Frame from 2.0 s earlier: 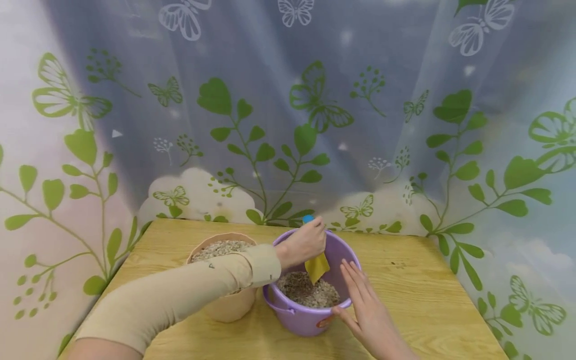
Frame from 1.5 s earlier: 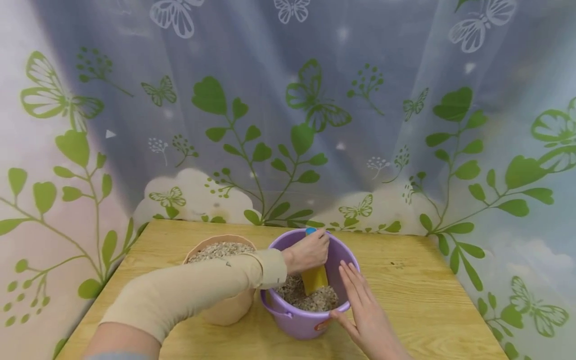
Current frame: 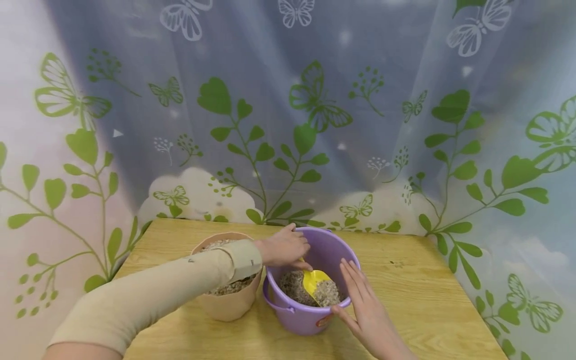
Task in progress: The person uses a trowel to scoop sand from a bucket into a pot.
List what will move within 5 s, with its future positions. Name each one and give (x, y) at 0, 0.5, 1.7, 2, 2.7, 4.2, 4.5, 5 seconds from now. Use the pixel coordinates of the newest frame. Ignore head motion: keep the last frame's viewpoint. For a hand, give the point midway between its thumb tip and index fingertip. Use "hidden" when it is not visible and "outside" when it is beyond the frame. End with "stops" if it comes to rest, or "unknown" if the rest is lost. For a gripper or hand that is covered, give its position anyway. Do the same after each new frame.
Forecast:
yellow trowel with blue handle: (312, 279) (306, 263) (285, 258) (275, 255) (233, 244) (217, 248) (213, 244) (207, 242)
left hand: (305, 258) (296, 248) (272, 249) (261, 245) (220, 239) (206, 241) (203, 239) (198, 237)

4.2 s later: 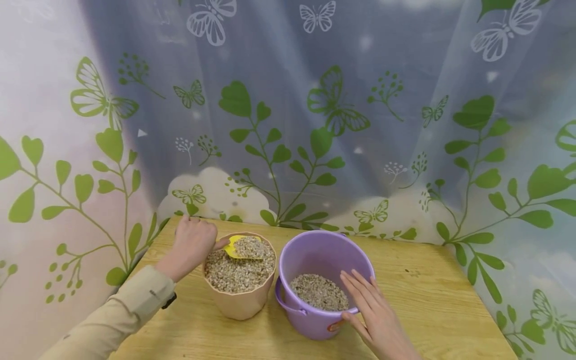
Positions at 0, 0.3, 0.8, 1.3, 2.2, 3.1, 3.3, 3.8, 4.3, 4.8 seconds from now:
yellow trowel with blue handle: (232, 246) (229, 242) (223, 239) (216, 240) (203, 244) (196, 251) (197, 251) (203, 248) (221, 229) (284, 241)
left hand: (222, 239) (219, 236) (214, 234) (207, 233) (195, 237) (189, 240) (191, 237) (200, 227) (207, 215) (268, 226)

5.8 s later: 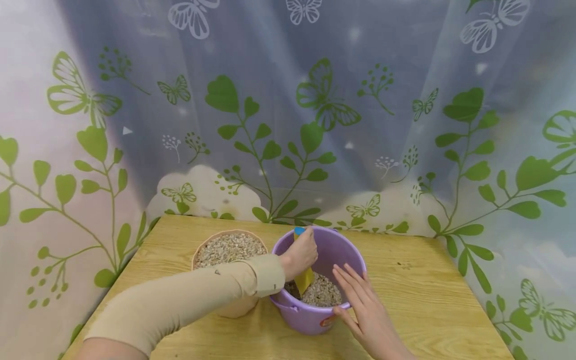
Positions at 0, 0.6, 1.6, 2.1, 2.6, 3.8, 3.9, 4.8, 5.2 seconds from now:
yellow trowel with blue handle: (303, 274) (310, 282) (316, 267) (312, 259) (305, 262) (234, 255) (225, 255) (213, 234) (261, 238)
left hand: (304, 249) (313, 257) (306, 248) (299, 246) (289, 254) (218, 250) (211, 250) (198, 228) (241, 235)

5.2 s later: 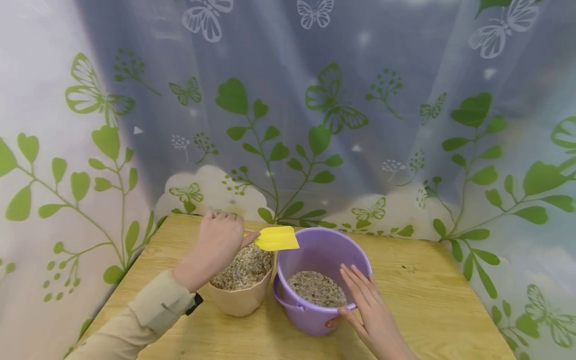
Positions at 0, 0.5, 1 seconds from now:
yellow trowel with blue handle: (268, 238) (309, 255) (325, 278)
left hand: (249, 234) (291, 249) (311, 265)

